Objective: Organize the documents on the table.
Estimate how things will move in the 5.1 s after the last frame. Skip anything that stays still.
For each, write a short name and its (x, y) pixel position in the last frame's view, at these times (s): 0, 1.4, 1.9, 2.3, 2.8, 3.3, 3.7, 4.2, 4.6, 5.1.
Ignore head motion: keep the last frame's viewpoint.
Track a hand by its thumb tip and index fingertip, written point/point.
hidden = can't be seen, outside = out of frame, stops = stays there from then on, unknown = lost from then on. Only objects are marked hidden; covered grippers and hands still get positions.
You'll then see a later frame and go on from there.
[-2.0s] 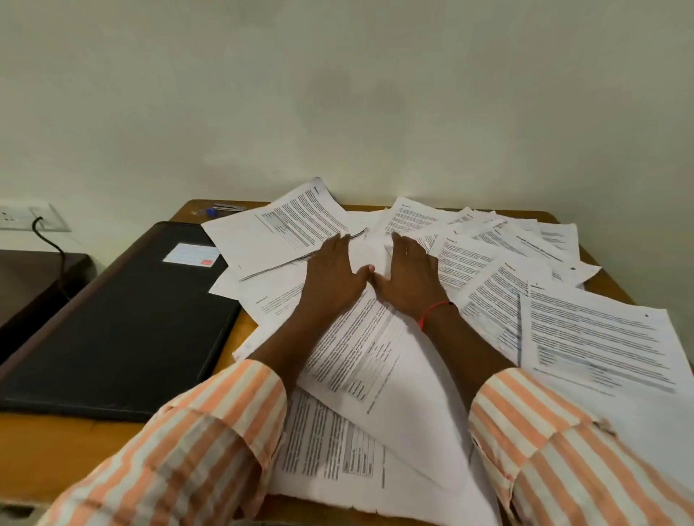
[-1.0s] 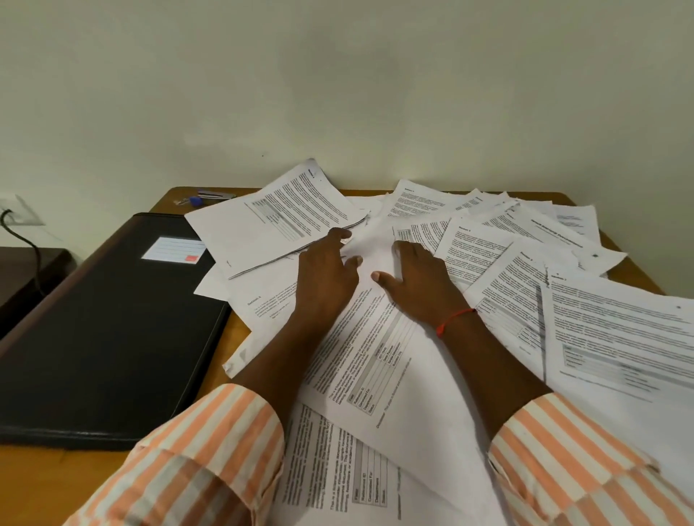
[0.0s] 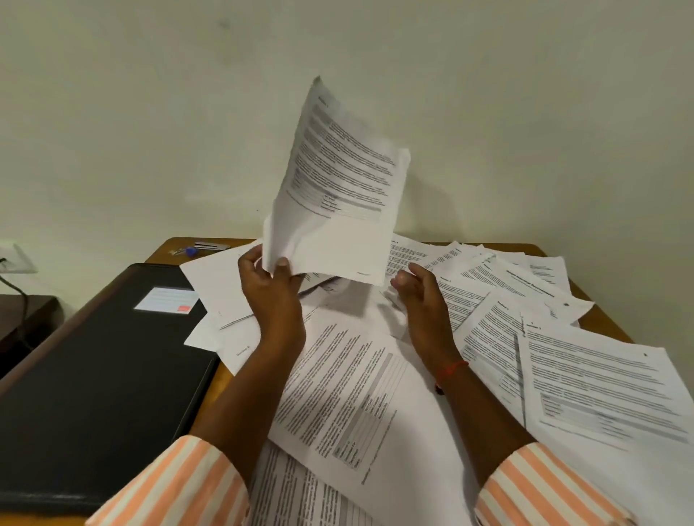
printed sheet with table: (336, 190) (365, 322) (360, 339) (358, 342) (347, 350) stops
paper stack with title page: (515, 290) (515, 290) (515, 290) (495, 287) (473, 286) (458, 280) (454, 277) (442, 272) stops
printed sheet with table: (613, 418) (613, 418) (613, 418) (600, 408) (561, 396) (514, 355) (502, 348) (491, 341) stops
left hand: (282, 259)/(264, 249) (314, 295)/(319, 286) (317, 305)/(317, 297) (316, 309)/(310, 292) (374, 333)/(359, 297) (380, 345)/(369, 317) stops
right hand: (393, 274)/(404, 265) (414, 296)/(422, 310) (423, 314)/(458, 309) (397, 308)/(400, 298) (408, 302)/(429, 302) (466, 285)/(509, 277) (450, 278)/(486, 269) (451, 285)/(507, 276) (453, 290)/(515, 269) (463, 292)/(513, 275)

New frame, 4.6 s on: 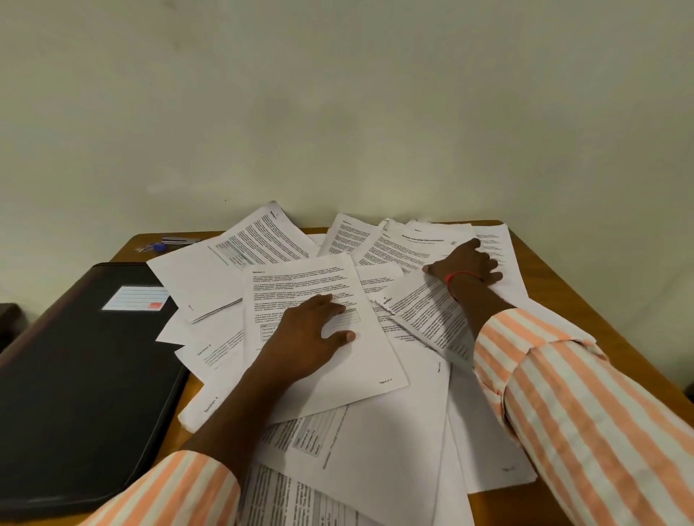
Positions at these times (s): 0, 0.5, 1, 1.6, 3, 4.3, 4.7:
paper stack with title page: (410, 254) (411, 256) (402, 245) (402, 125) (302, 303) (213, 244) (221, 243)
printed sheet with table: (461, 314) (463, 318) (457, 309) (419, 241) (421, 352) (446, 349) (452, 345)
left hand: (353, 329)/(340, 306) (353, 330)/(341, 306) (354, 330)/(341, 306) (346, 319)/(339, 298) (281, 281)/(279, 276) (205, 276)/(190, 272) (212, 276)/(196, 272)
right hand: (423, 270)/(479, 246) (432, 271)/(478, 252) (439, 251)/(451, 235) (461, 145)/(476, 129) (366, 301)/(386, 274) (354, 312)/(367, 285) (387, 294)/(433, 285)

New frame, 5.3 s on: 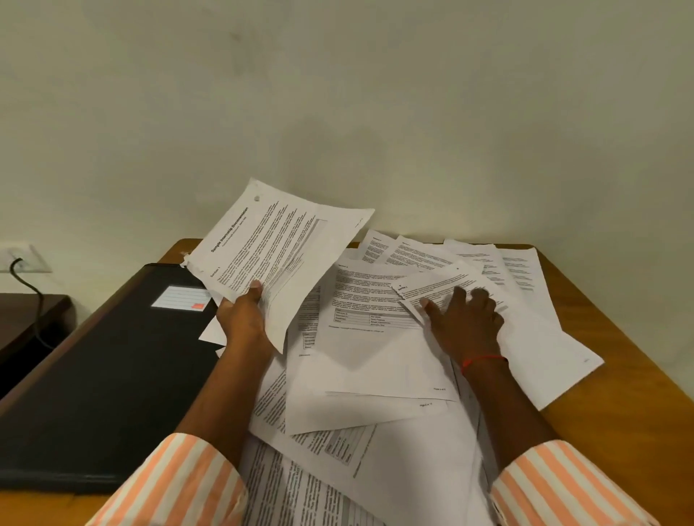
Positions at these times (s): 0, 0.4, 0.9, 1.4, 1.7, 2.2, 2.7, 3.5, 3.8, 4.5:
paper stack with title page: (276, 255) (275, 254) (280, 255) (285, 255) (304, 261) (358, 308) (382, 310) (334, 321) (329, 318) (323, 307)
printed sheet with table: (499, 331) (509, 331) (526, 322) stops
printed sheet with table: (377, 328) (377, 328) (366, 328) (370, 319) (387, 297) (414, 275) (300, 286) hidden hidden hidden
left hand: (261, 282)/(246, 277) (262, 286)/(250, 282) (266, 284)/(252, 281) (267, 283)/(254, 279) (278, 278)/(267, 271) (315, 288)/(300, 272) (313, 278)/(312, 270) (289, 286)/(284, 278) (283, 287)/(272, 277) (279, 291)/(264, 279)
right hand: (426, 299)/(457, 294) (406, 310)/(429, 316) (406, 321)/(429, 310) (434, 305)/(429, 312) (454, 286)/(445, 287) (432, 291)/(423, 294) (418, 299)/(418, 278) (404, 317)/(418, 322) (398, 330)/(425, 321) (403, 324)/(428, 313)

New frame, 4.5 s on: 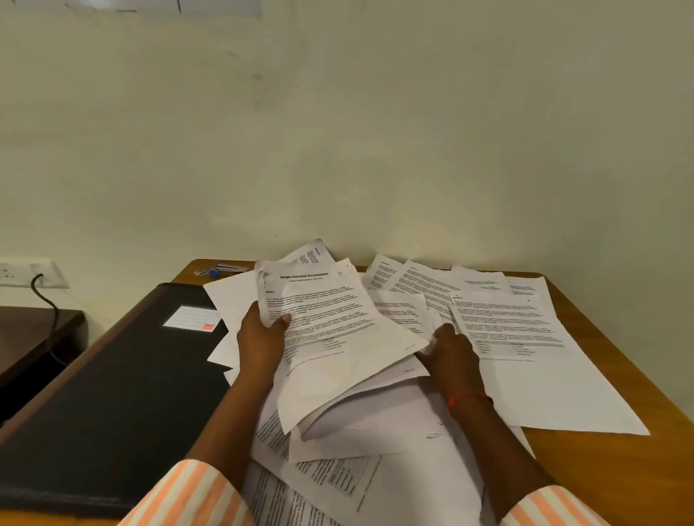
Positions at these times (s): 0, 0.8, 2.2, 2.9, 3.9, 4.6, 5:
paper stack with title page: (331, 331) (313, 307) (389, 258) (353, 295) (354, 299) (336, 263) (390, 322)
printed sheet: (436, 328) (427, 308) hidden hidden hidden hidden hidden
printed sheet: (426, 284) hidden hidden (421, 287) (428, 282) (438, 257) (446, 267)
left hand: (288, 314)/(274, 301) (284, 306)/(270, 292) (330, 282)/(323, 269) (308, 316)/(305, 301) (308, 316)/(302, 305) (300, 299)/(298, 287) (337, 325)/(340, 315)
right hand: (410, 351)/(436, 341) (470, 313)/(462, 312) (430, 295)/(444, 278) (430, 307)/(421, 301) (428, 256)/(438, 253) (439, 199)/(440, 202) (426, 276)/(431, 291)

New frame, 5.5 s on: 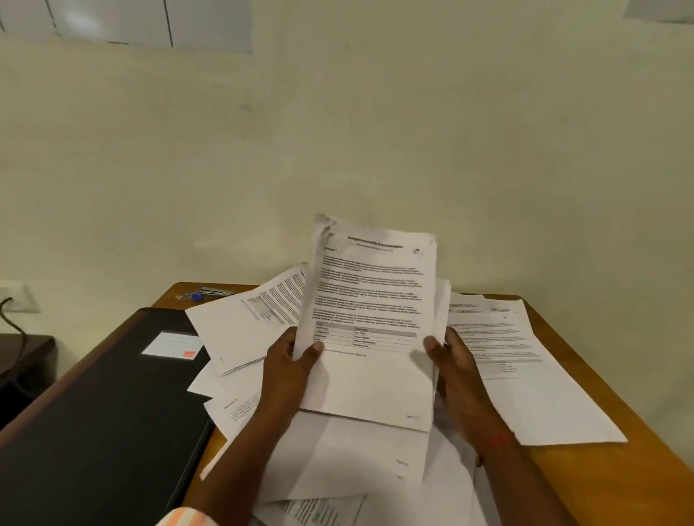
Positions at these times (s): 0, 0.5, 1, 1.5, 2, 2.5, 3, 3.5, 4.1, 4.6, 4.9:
paper stack with title page: (369, 325) (361, 365) (367, 318) (379, 338) (377, 342) (369, 307) (366, 308) (352, 340) (310, 324) (259, 312) (264, 313)
left hand: (320, 341)/(314, 329) (309, 328)/(321, 326) (297, 307)/(298, 297) (299, 312)/(302, 308) (287, 308)/(290, 303) (297, 300)/(295, 288) (321, 325)/(310, 308) (312, 329)/(317, 319) (278, 335)/(274, 321) (250, 337)/(259, 331) (252, 334)/(260, 329)
right hand: (424, 340)/(423, 320) (401, 369)/(402, 334) (418, 337)/(431, 320) (421, 341)/(430, 321) (422, 345)/(429, 317) (419, 339)/(434, 321) (386, 352)/(395, 335) (383, 373)/(378, 352) (448, 381)/(461, 367) (419, 375)/(426, 359) (394, 374)/(404, 371)

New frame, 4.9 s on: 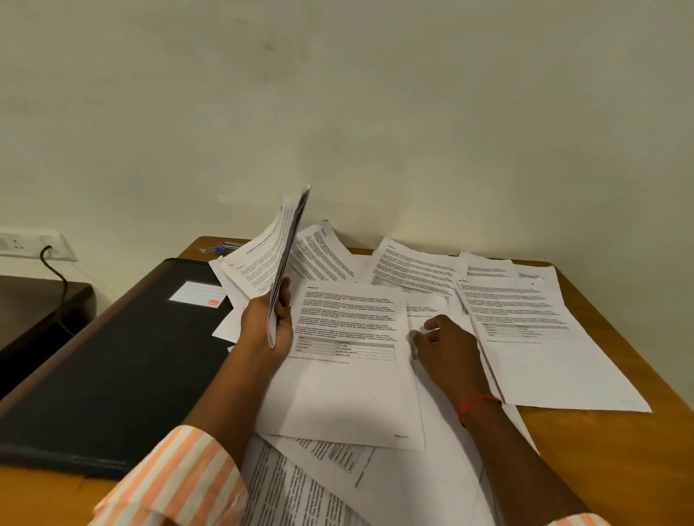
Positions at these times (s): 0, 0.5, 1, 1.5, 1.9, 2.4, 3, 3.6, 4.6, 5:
paper stack with title page: (285, 266) (334, 267) (315, 259) (310, 262) (304, 262) (310, 261) (344, 274) (346, 283) (358, 269) (383, 305)
printed sheet with table: (540, 339) (543, 340) (460, 338) (446, 351) (439, 357) (385, 361) (353, 391) stops
printed sheet: (414, 271) (414, 271) (414, 271) (414, 271) (414, 271) (414, 271) (414, 271) (433, 273) (445, 221) (435, 237)
left hand: (273, 285)/(281, 282) (306, 286)/(304, 273) (300, 286)/(299, 276) (296, 287)/(293, 278) (294, 289)/(293, 282) (299, 286)/(296, 278) (315, 287)/(314, 274) (316, 297)/(315, 284) (324, 283)/(321, 265) (338, 285)/(335, 268)
right hand: (413, 332)/(424, 330) (476, 343)/(495, 334) (415, 354)/(402, 354) (388, 366)/(381, 371) (377, 367)/(368, 366) (372, 348)/(381, 336) (394, 332)/(416, 321) (431, 295)/(448, 301) (487, 245)/(487, 239) (446, 297)/(438, 295)

